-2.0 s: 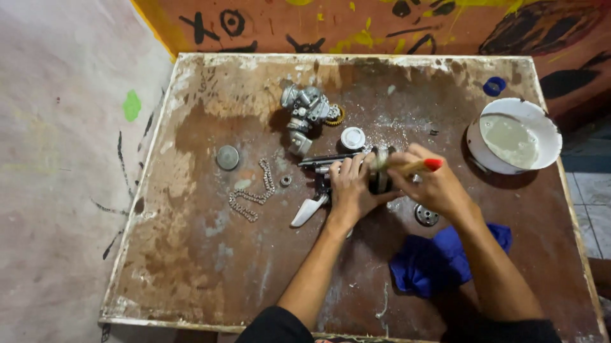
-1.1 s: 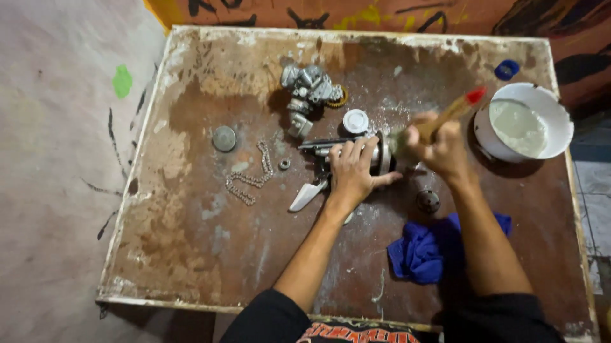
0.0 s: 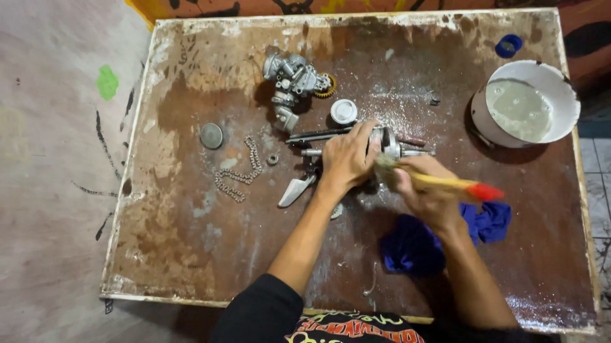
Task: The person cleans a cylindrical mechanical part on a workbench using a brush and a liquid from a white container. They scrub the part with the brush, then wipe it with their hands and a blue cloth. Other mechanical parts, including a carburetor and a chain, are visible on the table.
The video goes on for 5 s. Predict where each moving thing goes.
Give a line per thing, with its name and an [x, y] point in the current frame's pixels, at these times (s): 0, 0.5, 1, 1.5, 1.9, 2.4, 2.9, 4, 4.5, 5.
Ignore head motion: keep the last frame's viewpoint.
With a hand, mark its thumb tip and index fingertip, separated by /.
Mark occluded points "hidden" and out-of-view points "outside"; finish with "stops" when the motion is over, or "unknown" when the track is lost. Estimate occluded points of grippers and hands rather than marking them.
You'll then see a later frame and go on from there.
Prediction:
yellow paintbrush with red tip: [434, 181] [452, 118] [474, 96] [480, 97] stops
metal crankshaft assembly: [379, 152] [380, 156] [379, 150] [376, 150] [375, 149] [369, 154] [366, 163] stops
small piece of brown sandpaper: [411, 142] hidden hidden hidden [420, 126] [393, 142] [387, 136] [373, 125] [381, 121] [387, 119]
left hand: [379, 142]/[373, 120] [382, 148]/[373, 120] [387, 142]/[374, 124] [389, 186]/[366, 119] [389, 181]/[368, 116] [395, 169]/[382, 121] [386, 149]/[395, 128] [378, 133]/[369, 97] [374, 128]/[370, 124] [380, 128]/[372, 116]
right hand: [415, 164]/[419, 156] [427, 120]/[427, 116] [446, 111]/[508, 85] [408, 137]/[407, 134] [424, 135]/[431, 123] [404, 154]/[403, 150] [396, 155]/[390, 152] [379, 133]/[394, 116] [387, 130]/[388, 125] [388, 135]/[395, 143]

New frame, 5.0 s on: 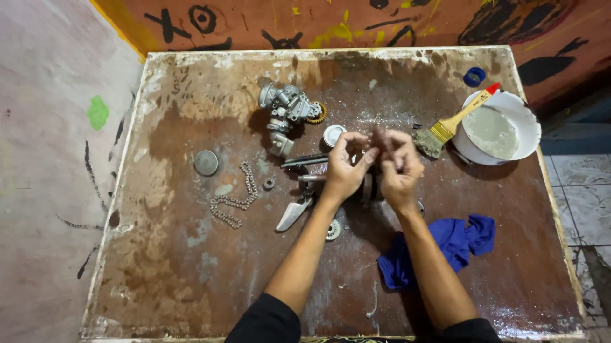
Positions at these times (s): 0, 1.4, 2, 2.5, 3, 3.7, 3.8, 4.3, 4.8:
metal crankshaft assembly: [368, 182] [374, 163] stops
small piece of brown sandpaper: [381, 142] [380, 144] [382, 137] [381, 147] [381, 146] [381, 144] [383, 133] [391, 144] [399, 155]
left hand: [375, 151]/[367, 140] [375, 176]/[368, 145] [373, 166]/[372, 144] [385, 170]/[371, 147] [375, 167]/[369, 145] [370, 174]/[370, 142] [365, 173]/[373, 140] [379, 173]/[368, 142] [378, 183]/[365, 135]
right hand: [383, 157]/[392, 164] [383, 180]/[384, 152] [385, 162]/[386, 136] [384, 181]/[387, 151] [383, 166]/[385, 137] [385, 172]/[390, 141] [385, 157]/[388, 131] [386, 165]/[390, 137] [386, 178]/[392, 152]

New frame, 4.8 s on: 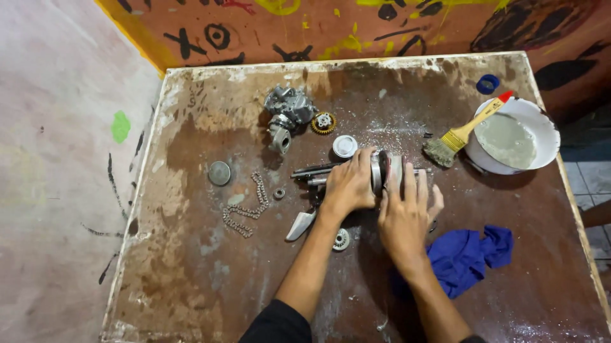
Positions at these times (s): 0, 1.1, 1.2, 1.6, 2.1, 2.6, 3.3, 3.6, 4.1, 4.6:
metal crankshaft assembly: [380, 173] [366, 178] [366, 177] [371, 178] [370, 179] [379, 178] [375, 177] [375, 178] [375, 185] [375, 184]
small piece of brown sandpaper: [402, 167] hidden hidden [375, 153] [371, 147] [440, 145] [382, 151] [380, 164] [375, 159] [376, 159]
left hand: [382, 194]/[368, 146] [368, 184]/[362, 144] [371, 188]/[363, 145] [365, 188]/[363, 146] [371, 194]/[362, 144] [390, 211]/[368, 147] [373, 201]/[368, 148] [374, 202]/[364, 148] [369, 202]/[365, 152] [383, 210]/[364, 155]
right hand: [388, 189]/[394, 163] [374, 186]/[371, 158] [370, 172]/[371, 148] [381, 169]/[382, 148] [380, 160]/[377, 139] [434, 159]/[436, 134] [394, 152]/[383, 145] [395, 173]/[390, 155] [383, 174]/[380, 156] [383, 150]/[384, 159]

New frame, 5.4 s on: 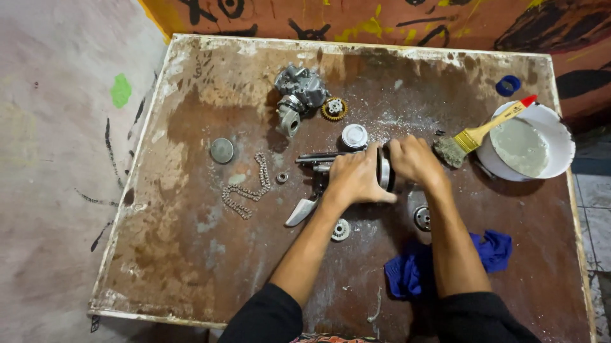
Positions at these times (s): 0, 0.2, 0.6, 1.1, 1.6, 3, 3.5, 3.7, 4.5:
left hand: [392, 201]/[373, 147] [390, 193]/[369, 148] [386, 168]/[372, 137] [389, 187]/[370, 143] [389, 196]/[372, 142] [391, 202]/[374, 145] [381, 178]/[375, 146] [396, 204]/[378, 146] [395, 201]/[369, 149]
right hand: [394, 140]/[397, 151] [391, 148]/[389, 145] [389, 161]/[392, 141] [391, 180]/[399, 154] [398, 139]/[393, 155] [396, 148]/[394, 154] [393, 166]/[397, 150] [399, 144]/[398, 154] [401, 144]/[395, 155]

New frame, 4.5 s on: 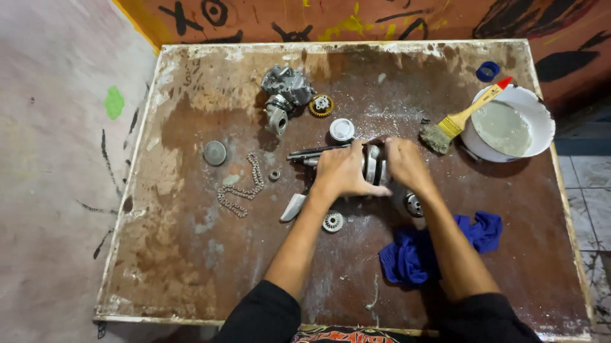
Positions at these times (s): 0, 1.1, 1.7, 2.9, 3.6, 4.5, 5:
metal crankshaft assembly: [373, 166] [372, 167] [367, 166] [370, 166] [371, 180] [363, 179] [367, 183]
small piece of brown sandpaper: [377, 142] hidden hidden hidden hidden hidden [373, 170]
left hand: [385, 196]/[358, 146] [361, 179]/[350, 158] [367, 171]/[359, 137] [373, 191]/[363, 133] [375, 191]/[356, 159] [354, 185]/[355, 154] [374, 209]/[354, 165]
right hand: [390, 141]/[385, 152] [365, 207]/[362, 184] [367, 163]/[371, 141] [381, 161]/[379, 146] [381, 190]/[378, 166] [364, 185]/[366, 161] [383, 168]/[383, 163]

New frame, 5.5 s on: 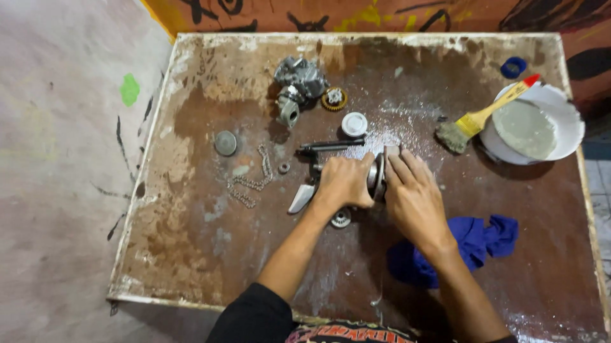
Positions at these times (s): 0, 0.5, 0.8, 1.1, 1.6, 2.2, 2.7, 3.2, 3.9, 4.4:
small piece of brown sandpaper: [390, 155] [388, 159] [394, 158] [388, 162] [390, 161] [403, 151] [415, 141] [403, 180] [389, 182] [394, 182]
left hand: [373, 201]/[367, 155] [389, 208]/[367, 152] [387, 211]/[370, 148] [390, 208]/[372, 151] [389, 208]/[374, 148] [359, 180]/[371, 147] [388, 208]/[368, 157] stops
right hand: [395, 190]/[389, 160] [392, 164]/[393, 158] [399, 189]/[396, 178] [405, 170]/[399, 167] [412, 166]/[400, 166] [385, 162]/[387, 148] [413, 158]/[406, 141] [427, 181]/[410, 165] [403, 188]/[391, 183] [395, 188]/[392, 175]

